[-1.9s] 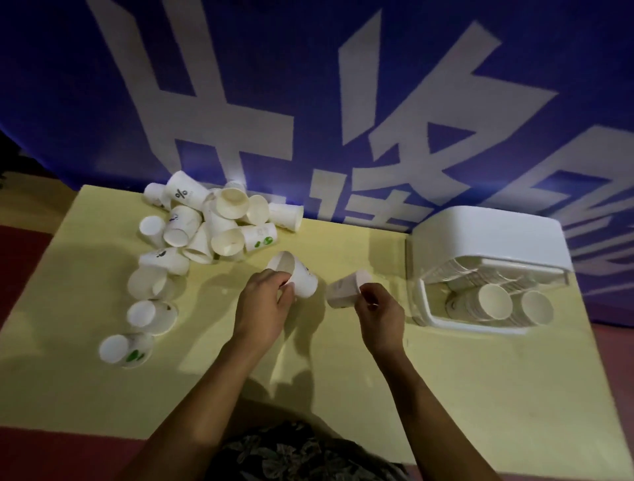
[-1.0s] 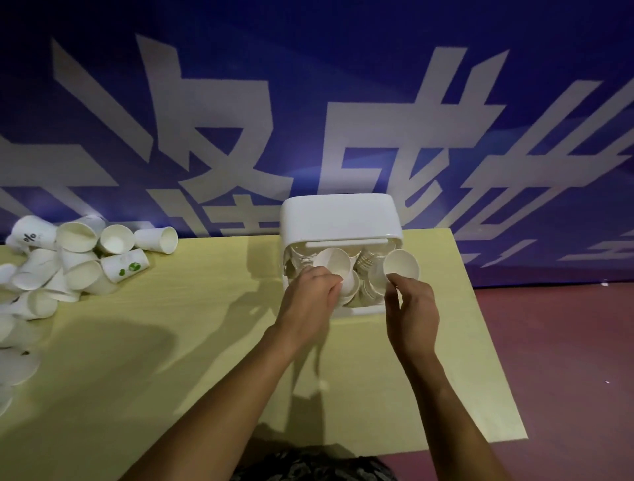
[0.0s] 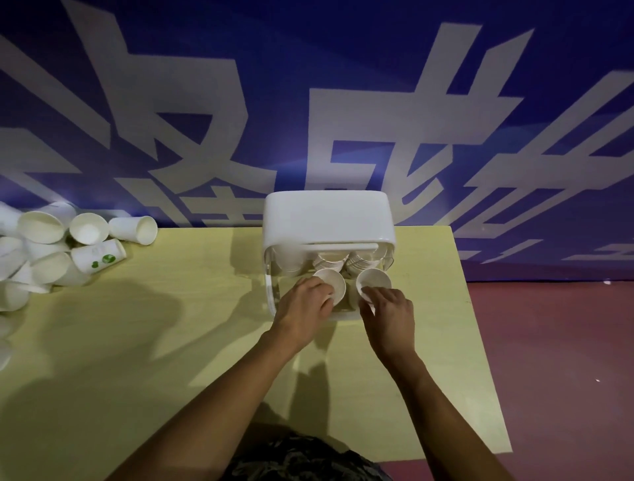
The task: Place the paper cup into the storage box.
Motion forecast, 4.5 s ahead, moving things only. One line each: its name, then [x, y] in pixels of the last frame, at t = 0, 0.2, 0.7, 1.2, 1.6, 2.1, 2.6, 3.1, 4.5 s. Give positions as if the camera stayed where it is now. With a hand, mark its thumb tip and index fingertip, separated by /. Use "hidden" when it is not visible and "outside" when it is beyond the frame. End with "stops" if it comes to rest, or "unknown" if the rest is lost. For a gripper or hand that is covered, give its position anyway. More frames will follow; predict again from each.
white paper cup: [50, 265] [50, 265] [50, 265] [50, 265] [49, 259] [42, 269] [59, 278] [195, 288] [330, 282]
white paper cup: [133, 229] [133, 229] [133, 229] [133, 229] [133, 229] [129, 236] [163, 270] [266, 289] [374, 281]
left hand: [330, 293]/[333, 287] [289, 296]/[292, 292] [109, 315]/[114, 309] [36, 288]/[42, 278] [49, 279]/[57, 271] [32, 279]/[42, 273] [50, 299]/[55, 293] [188, 307]/[192, 303] [334, 298]/[334, 305]
right hand: [364, 307]/[363, 299] [334, 306]/[332, 300] [178, 317]/[176, 318] [107, 277]/[110, 283] [122, 241]/[136, 238] [123, 247]/[120, 246] [147, 284]/[149, 282] [259, 309]/[256, 304] [373, 307]/[367, 309]

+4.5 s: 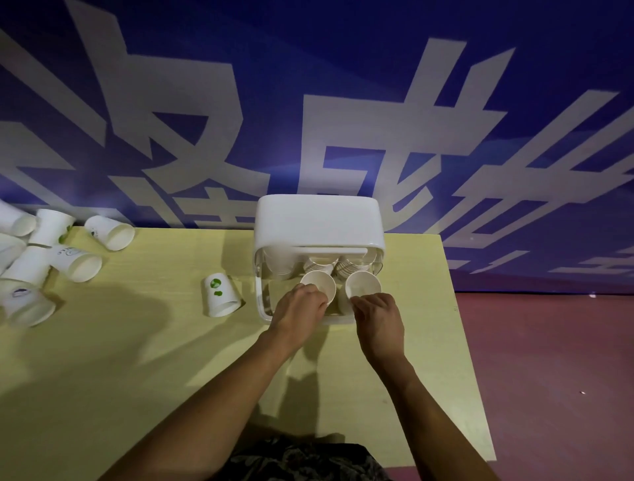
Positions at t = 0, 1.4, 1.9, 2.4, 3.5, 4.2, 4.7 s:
white paper cup with green print: [221, 295] [215, 278] [191, 297] [224, 304] [298, 293] hidden hidden
white paper cup with blue logo: [25, 303] [25, 303] [3, 302] [83, 289] [224, 295] [277, 289] [279, 298]
left hand: [323, 301]/[322, 308] [36, 309]/[37, 315] [18, 308]/[33, 311] [69, 307]/[61, 317] [215, 304]/[220, 308] [274, 305]/[276, 310] [211, 321]/[217, 311]
right hand: [361, 311]/[355, 314] [154, 287]/[148, 293] [115, 300]/[112, 297] [157, 314]/[155, 313] [279, 318]/[274, 319] [303, 338]/[296, 330] [242, 337]/[243, 329]

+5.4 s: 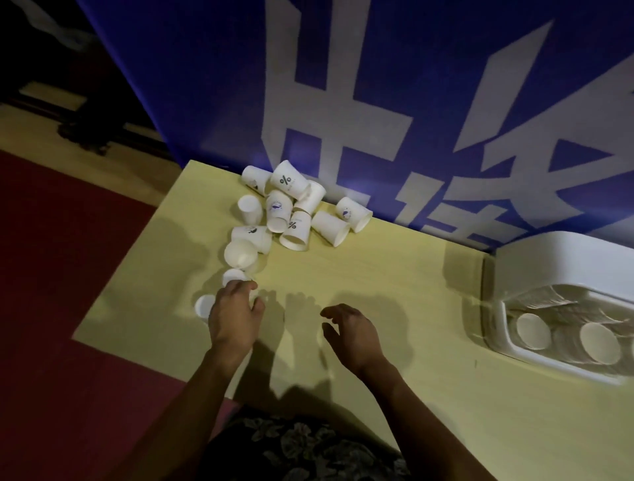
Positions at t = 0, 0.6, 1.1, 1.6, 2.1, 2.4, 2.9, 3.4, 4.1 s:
white paper cup with green print: [206, 307] [220, 303] [231, 309] [277, 305] [388, 286] [472, 310] [523, 318] [559, 318] [536, 330]
white paper cup with dark logo: [235, 278] [236, 283] [281, 302] [311, 304] [433, 332] [544, 338] [530, 325] hidden hidden
left hand: [257, 301]/[255, 288] [218, 304]/[214, 292] [231, 313]/[223, 290] [277, 289]/[274, 290] [388, 287]/[380, 301] [476, 316]/[474, 325] [535, 327]/[537, 325] [572, 337]/[573, 331] [528, 339]/[526, 331]
right hand: [325, 324]/[321, 313] [242, 298]/[218, 278] [276, 323]/[284, 287] [306, 303]/[319, 291] [455, 330]/[454, 332] [557, 360]/[555, 354] [549, 359]/[542, 351] [558, 363]/[558, 347] [533, 364]/[529, 351]

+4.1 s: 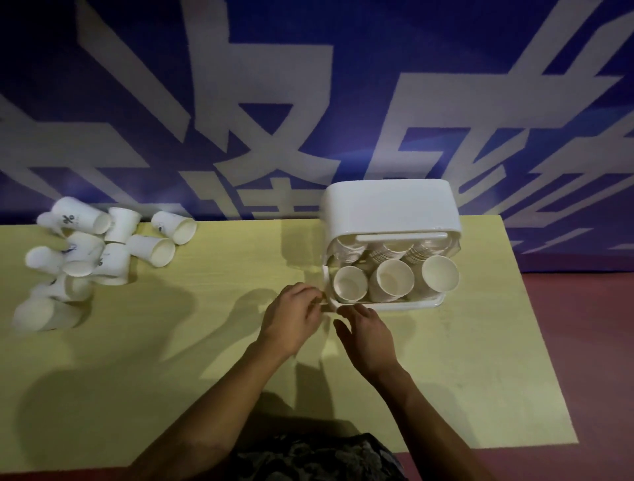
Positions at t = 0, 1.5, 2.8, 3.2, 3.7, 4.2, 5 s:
white paper cup: [45, 314] [44, 303] [267, 275] [300, 275] [342, 270] [350, 281] [351, 281]
white paper cup: [151, 249] [150, 247] [339, 275] [352, 277] hidden hidden hidden
left hand: [318, 302]/[323, 293] [29, 313]/[37, 313] [262, 290]/[265, 291] [297, 291]/[301, 292] [342, 288]/[345, 285] [350, 297]/[354, 293] [86, 334]/[87, 327]
right hand: [337, 321]/[337, 309] [134, 265]/[133, 258] [339, 298]/[333, 296] [360, 314]/[352, 312] [367, 315]/[359, 305] [370, 331]/[361, 320] [184, 329]/[185, 328]

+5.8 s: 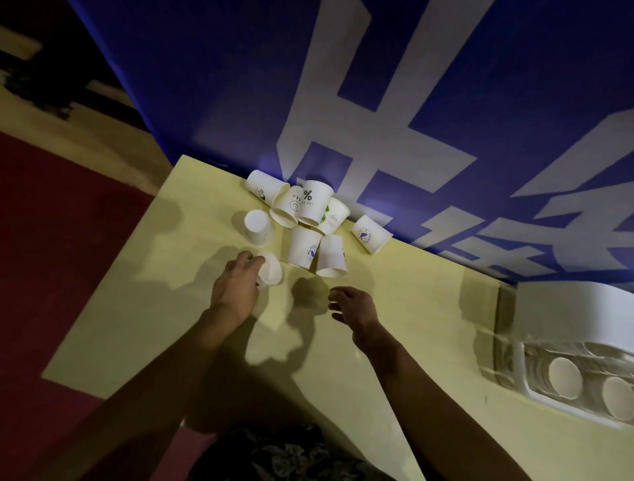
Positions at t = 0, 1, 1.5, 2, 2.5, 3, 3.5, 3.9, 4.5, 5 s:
white paper cup with dark logo: [266, 269] [377, 290] [519, 353] [583, 390] [627, 389] [574, 379] stops
white paper cup with percent sign: [332, 255] [411, 313] [544, 370] [585, 380] hidden hidden hidden hidden hidden hidden
white paper cup with blue logo: [304, 247] [304, 247] [304, 247] [304, 247] [304, 247] [304, 247] [304, 247] [304, 247] [312, 244] [308, 267]
left hand: [251, 286]/[260, 263] [366, 311]/[366, 303] [509, 376]/[510, 373] [586, 404]/[585, 395] [633, 411]/[630, 403] [584, 401]/[580, 392] [455, 364]/[447, 347] [353, 310]/[349, 297] [313, 253]/[312, 230] [308, 253]/[310, 249]
right hand: [332, 296]/[328, 295] [426, 334]/[423, 337] [566, 407]/[565, 407] [601, 423]/[605, 431] [611, 418]/[604, 407] [615, 432]/[610, 422] [512, 391]/[502, 376] [434, 340]/[427, 330] [375, 253]/[377, 255] [381, 237]/[379, 241]

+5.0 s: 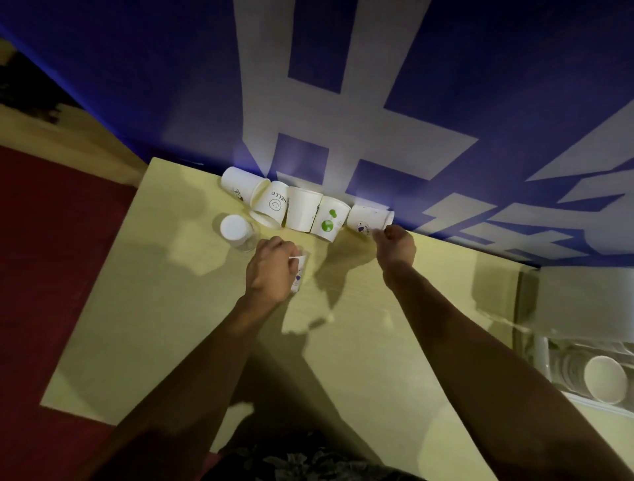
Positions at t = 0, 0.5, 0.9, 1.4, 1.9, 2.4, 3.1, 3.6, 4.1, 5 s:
white paper cup with blue logo: [296, 271] [352, 290] [465, 337] [607, 398] [633, 397] [631, 382] [609, 382] stops
white paper cup with blue logo: [369, 220] [419, 288] [524, 356] outside [596, 374] hidden hidden hidden hidden hidden
white paper cup with blue logo: [237, 230] [237, 230] [237, 230] [237, 230] [237, 230] [237, 230] [237, 230] [237, 230] [243, 233] [280, 255]
white paper cup with green print: [330, 218] [330, 218] [330, 218] [330, 218] [330, 218] [330, 218] [330, 218] [330, 218] [330, 218] [339, 250]
left hand: [292, 259]/[295, 253] [347, 308]/[349, 307] [468, 367]/[472, 370] [620, 437]/[633, 442] outside outside [569, 384]/[561, 370] [347, 314]/[343, 304] [256, 253]/[234, 223] [281, 251]/[264, 232]
right hand: [376, 230]/[374, 235] [426, 313]/[426, 306] [537, 393]/[539, 389] outside [612, 410]/[609, 410] outside [602, 410]/[594, 398] [427, 338]/[421, 326] [350, 257]/[352, 245] [354, 253]/[355, 264]

